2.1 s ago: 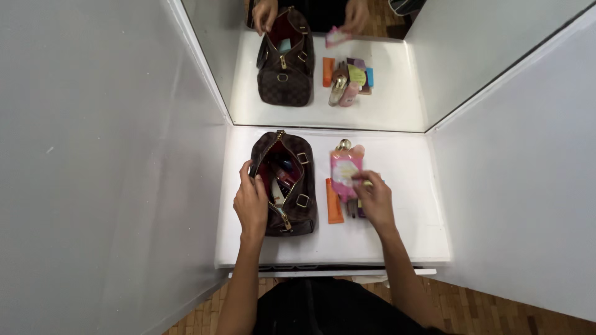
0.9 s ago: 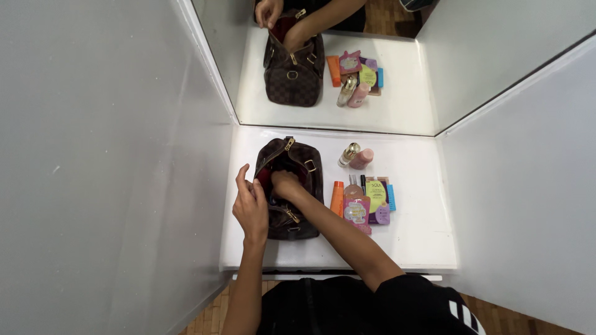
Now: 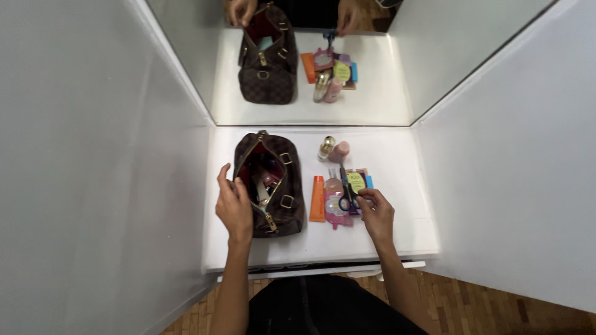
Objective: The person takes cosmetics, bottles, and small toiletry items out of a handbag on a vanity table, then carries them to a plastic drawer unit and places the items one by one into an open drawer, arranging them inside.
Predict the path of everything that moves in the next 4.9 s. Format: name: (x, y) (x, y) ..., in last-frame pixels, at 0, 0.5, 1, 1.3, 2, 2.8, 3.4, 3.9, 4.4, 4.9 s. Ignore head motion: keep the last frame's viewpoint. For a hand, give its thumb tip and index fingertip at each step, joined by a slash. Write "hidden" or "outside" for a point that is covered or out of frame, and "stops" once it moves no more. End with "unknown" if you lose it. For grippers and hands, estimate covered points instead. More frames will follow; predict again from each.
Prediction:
small peach-orange tube: hidden hidden hidden hidden (375, 177) (383, 191) stops
blue spray bottle: hidden hidden hidden hidden hidden hidden hidden (331, 168) (398, 185) (397, 187)
left hand: (237, 179)/(226, 165) (239, 178)/(228, 163) (235, 181)/(224, 166) (235, 182)/(225, 166) (247, 180)/(235, 166) (245, 184)/(236, 169) (237, 187)/(229, 171) (242, 183)/(239, 170) (248, 179)/(248, 168) (244, 180)/(246, 170)
right hand: (357, 198)/(359, 192) (338, 195)/(333, 183) (256, 180)/(259, 176) (260, 173)/(258, 171) (377, 184)/(382, 179) (261, 180)/(254, 175) (261, 172)/(261, 168) (328, 177)/(340, 162) (399, 188)/(408, 194) (322, 179)/(320, 168)

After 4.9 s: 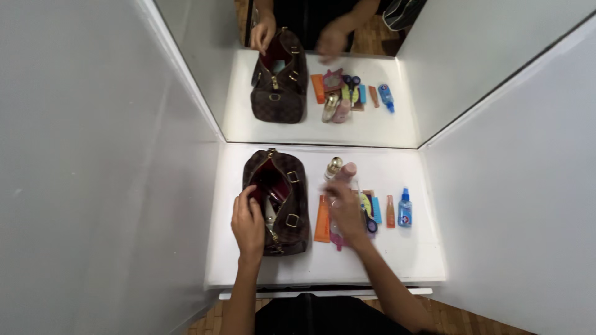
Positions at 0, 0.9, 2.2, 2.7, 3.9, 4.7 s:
left hand: (251, 198)/(253, 187) (243, 203)/(237, 185) (248, 202)/(234, 185) (247, 204)/(233, 186) (249, 203)/(232, 188) (244, 204)/(228, 188)
right hand: (328, 199)/(326, 188) (266, 195)/(265, 186) (271, 196)/(270, 194) (265, 195)/(266, 190) (266, 197)/(267, 193) (261, 191)/(264, 185)

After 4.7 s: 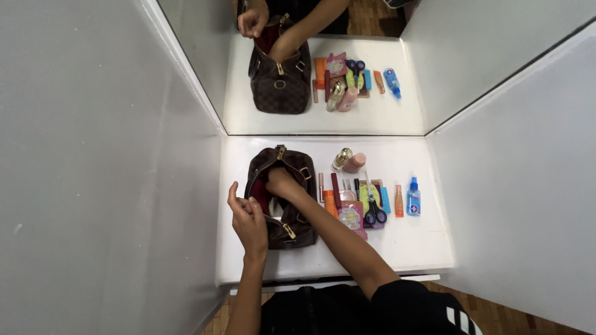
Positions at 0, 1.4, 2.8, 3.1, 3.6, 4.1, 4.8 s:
beige sachet: hidden hidden (271, 198) (329, 183) (351, 212) stops
left hand: (251, 200)/(234, 184) (294, 214)/(292, 201) (249, 202)/(233, 174) stops
right hand: (266, 184)/(268, 177) (317, 197)/(314, 191) (273, 194)/(271, 184) (348, 185)/(349, 168) (345, 191)/(345, 177) (254, 210)/(255, 209) (260, 195)/(260, 190)

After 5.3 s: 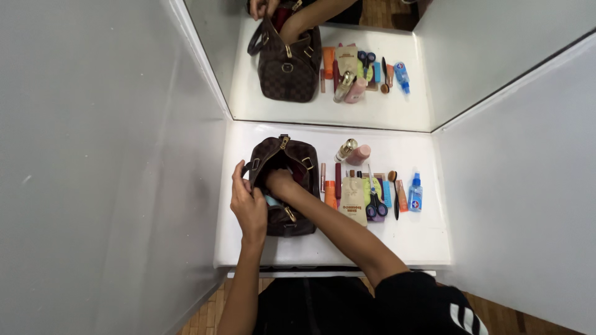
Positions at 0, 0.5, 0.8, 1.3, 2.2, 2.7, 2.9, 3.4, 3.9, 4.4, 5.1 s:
silver-pink lipstick tube: hidden (338, 186) (349, 194) (339, 196) stops
round grey jar: hidden (275, 175) (275, 175) (291, 175) (322, 177) (356, 188) (368, 193) stops
pink blush compact: hidden hidden hidden hidden hidden hidden hidden hidden (279, 180) (353, 197) (350, 197)
right hand: (270, 185)/(266, 178) (341, 197)/(352, 195) (345, 202)/(357, 203) (272, 182)/(271, 174) (322, 184)/(327, 174) (356, 186)/(360, 178) (285, 190)/(279, 184) (270, 205)/(271, 203) (282, 181)/(283, 171) (355, 192)/(357, 180) (262, 187)/(266, 177)

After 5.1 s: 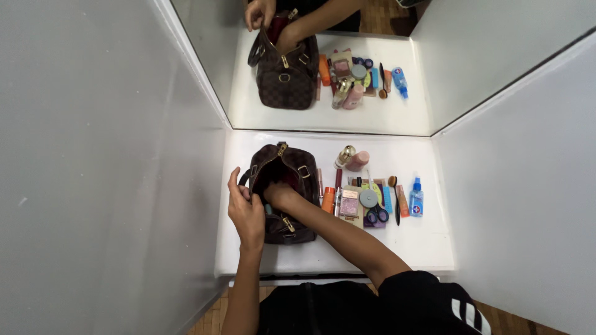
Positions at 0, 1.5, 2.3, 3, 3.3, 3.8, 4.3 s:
left hand: (252, 197)/(236, 169) (263, 197)/(252, 170) (253, 199)/(241, 171) (254, 199)/(247, 173) (254, 198)/(246, 173) (254, 198)/(245, 173) (259, 198)/(252, 172)
right hand: (262, 194)/(266, 185) (389, 208)/(396, 206) (275, 205)/(273, 187) (278, 206)/(278, 196) (273, 202)/(272, 190) (273, 197)/(271, 180) (394, 204)/(404, 202)

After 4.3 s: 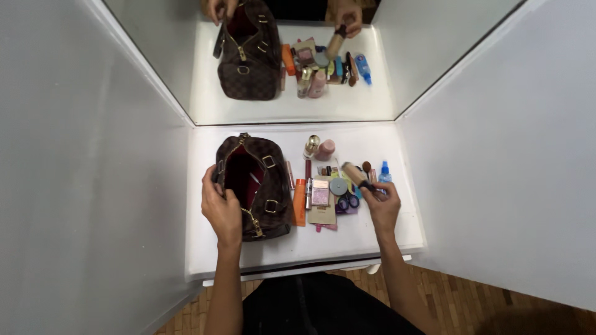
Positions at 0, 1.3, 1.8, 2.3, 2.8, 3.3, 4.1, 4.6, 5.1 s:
dark makeup pencil: hidden hidden (261, 175) (355, 180) (352, 175) stops
mint green packet: hidden hidden hidden hidden hidden hidden hidden (337, 181) (353, 186)
left hand: (224, 194)/(214, 167) (220, 192)/(206, 172) (224, 191)/(212, 171) (226, 186)/(215, 169) (225, 185)/(213, 165) (211, 183)/(190, 164) (216, 186)/(199, 168) (221, 186)/(211, 170) (225, 182)/(214, 167)
right hand: (363, 189)/(373, 186) (234, 176)/(234, 159) (261, 178)/(267, 173) (357, 197)/(361, 193) (242, 192)/(240, 189) (241, 205)/(244, 207) (234, 191)/(239, 188) (344, 174)/(341, 165) (311, 174)/(309, 163)

